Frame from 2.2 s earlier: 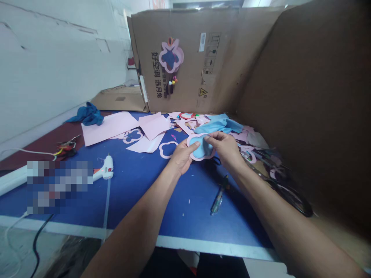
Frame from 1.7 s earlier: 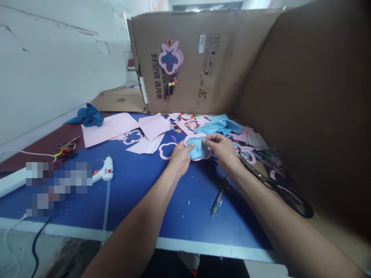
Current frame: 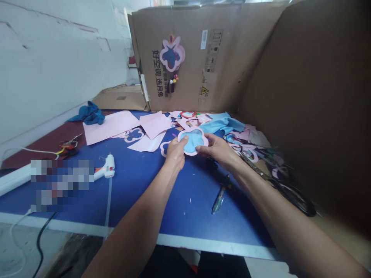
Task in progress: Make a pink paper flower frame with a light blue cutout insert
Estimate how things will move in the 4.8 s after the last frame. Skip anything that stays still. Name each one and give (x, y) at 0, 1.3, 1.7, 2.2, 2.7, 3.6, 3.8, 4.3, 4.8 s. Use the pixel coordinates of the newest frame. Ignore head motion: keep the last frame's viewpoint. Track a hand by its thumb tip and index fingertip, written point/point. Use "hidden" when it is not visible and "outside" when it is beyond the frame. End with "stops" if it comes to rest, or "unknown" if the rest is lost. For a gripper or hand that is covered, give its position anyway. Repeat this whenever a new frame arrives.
light blue flower cutout: (192, 142) (198, 144) (199, 144) (158, 128) (155, 130) (159, 131) (163, 132) (182, 136) (205, 156)
solid pink paper flower: (192, 142) (198, 144) (199, 144) (159, 128) (155, 129) (159, 130) (164, 131) (182, 136) (205, 156)
pink flower outline frame: (168, 149) (168, 149) (168, 149) (168, 149) (170, 150) (183, 152) (193, 153) (218, 157) hidden
left hand: (191, 134)/(189, 135) (197, 137)/(195, 140) (198, 138)/(197, 139) (151, 129)/(151, 127) (149, 131)/(148, 129) (152, 131)/(152, 129) (157, 131)/(157, 129) (178, 133)/(181, 130) (200, 148)/(202, 147)
right hand: (195, 150)/(195, 137) (202, 139)/(204, 134) (201, 139)/(204, 135) (186, 155)/(182, 151) (175, 146)/(172, 140) (184, 148)/(184, 149) (187, 153)/(190, 152) (201, 156)/(202, 157) unknown

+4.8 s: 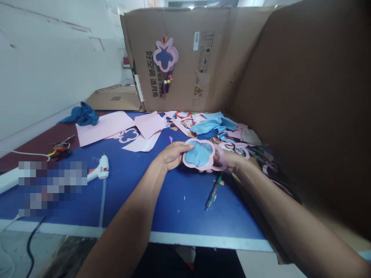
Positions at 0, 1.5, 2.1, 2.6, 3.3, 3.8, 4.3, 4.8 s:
light blue flower cutout: (198, 154) (186, 139) (186, 139) (186, 139) (196, 144) (203, 141) (201, 142) (186, 136)
solid pink paper flower: (198, 154) (187, 137) (186, 137) (186, 137) (196, 143) (203, 140) (201, 141) (187, 135)
pink flower outline frame: hidden (206, 131) (211, 129) (212, 129) (197, 142) (203, 140) (202, 141) (219, 126)
left hand: (194, 147)/(195, 146) (179, 135)/(181, 133) (179, 135)/(182, 134) (180, 135)/(182, 134) (190, 138)/(193, 136) (201, 149)/(200, 141) (198, 146)/(199, 141) (186, 142)/(185, 137)

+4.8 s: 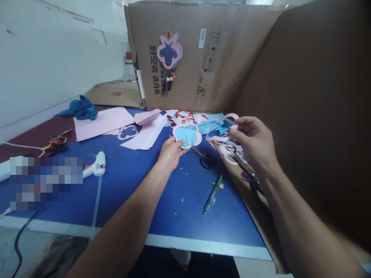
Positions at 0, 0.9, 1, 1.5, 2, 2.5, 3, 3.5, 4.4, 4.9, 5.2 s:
light blue flower cutout: (187, 136) (191, 137) (191, 137) (192, 136) (190, 137) (188, 135) (183, 133) (186, 137) (209, 157) (213, 161) (213, 161)
solid pink paper flower: (187, 134) (191, 136) (191, 136) (193, 135) (190, 136) (188, 134) (184, 132) (186, 136) (209, 157) (213, 161) (213, 161)
pink flower outline frame: (223, 127) (207, 136) (207, 136) (220, 128) (219, 129) (216, 132) (218, 126) (212, 146) (210, 157) (213, 161) (213, 161)
left hand: (186, 142)/(185, 136) (191, 141)/(191, 137) (191, 141)/(191, 137) (191, 141)/(190, 137) (190, 141)/(189, 138) (187, 140)/(186, 136) (184, 138)/(182, 135) (186, 142)/(185, 138) (210, 160)/(207, 154) (213, 165)/(211, 159) (213, 166)/(212, 158)
right hand: (228, 130)/(235, 125) (215, 138)/(219, 126) (215, 138)/(220, 126) (227, 130)/(237, 121) (228, 131)/(232, 130) (226, 135)/(224, 129) (225, 132)/(225, 130) (216, 143)/(217, 145) (212, 149)/(213, 147) (215, 152)/(213, 149) (216, 154)/(218, 155)

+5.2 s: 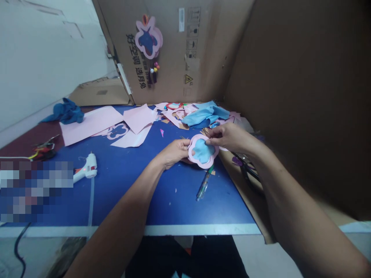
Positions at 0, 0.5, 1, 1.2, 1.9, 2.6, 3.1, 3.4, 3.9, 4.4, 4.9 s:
light blue flower cutout: (202, 151) (202, 152) (199, 153) (196, 152) (189, 140) (188, 139) (188, 139) (189, 140) (188, 142) stops
solid pink paper flower: (202, 151) (202, 151) (199, 152) (196, 151) (189, 138) (188, 138) (188, 138) (189, 139) (188, 140) stops
pink flower outline frame: (203, 151) (202, 150) (199, 153) (196, 151) (189, 140) (187, 139) (187, 139) (188, 140) stops
left hand: (203, 155)/(202, 148) (200, 158)/(203, 146) (199, 152)/(199, 147) (196, 149)/(196, 146) (188, 136)/(187, 135) (188, 134)/(186, 134) (189, 132)/(186, 133) (190, 135)/(187, 133) stops
right hand: (206, 143)/(208, 143) (204, 142)/(210, 144) (202, 143)/(206, 145) (200, 141)/(203, 143) (199, 132)/(204, 136) (198, 131)/(202, 136) (194, 132)/(200, 128) (193, 135)/(199, 127) (196, 131)/(199, 132) stops

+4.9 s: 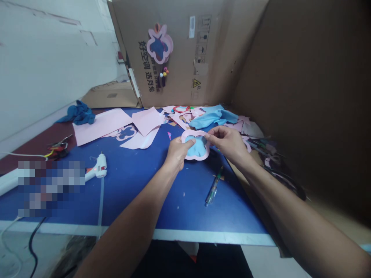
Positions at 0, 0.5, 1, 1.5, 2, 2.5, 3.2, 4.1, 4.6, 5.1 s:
left hand: (198, 140)/(195, 138) (198, 139)/(195, 138) (199, 138)/(195, 138) (202, 141)/(198, 137) (203, 141)/(201, 139) (196, 137)/(195, 135) (191, 130)/(192, 132) stops

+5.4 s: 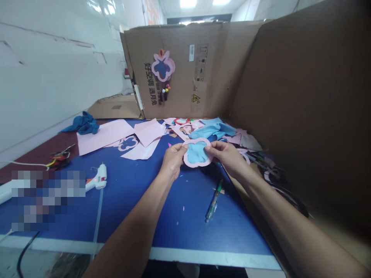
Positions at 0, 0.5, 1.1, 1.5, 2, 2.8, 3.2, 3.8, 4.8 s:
light blue flower cutout: (197, 152) (198, 154) (199, 152) (198, 152) (198, 152) (197, 151) (182, 154) (184, 152) (201, 137)
solid pink paper flower: (197, 152) (198, 153) (199, 152) (198, 152) (198, 152) (193, 150) (179, 145) (177, 145) (192, 154)
pink flower outline frame: (197, 152) (198, 153) (198, 152) (198, 152) (198, 152) (202, 148) (205, 159) (206, 168) (206, 168)
left hand: (191, 143)/(191, 147) (191, 142)/(192, 147) (196, 149)/(197, 149) (193, 145)/(196, 148) (189, 143)/(192, 146) (186, 143)/(188, 145) (174, 145)/(176, 144) (178, 148)/(177, 144) (187, 151)/(188, 145)
right hand: (203, 147)/(208, 152) (203, 148)/(209, 151) (205, 147)/(209, 151) (204, 147)/(209, 151) (204, 147)/(210, 153) (209, 142)/(210, 145) (208, 150)/(212, 155) unknown

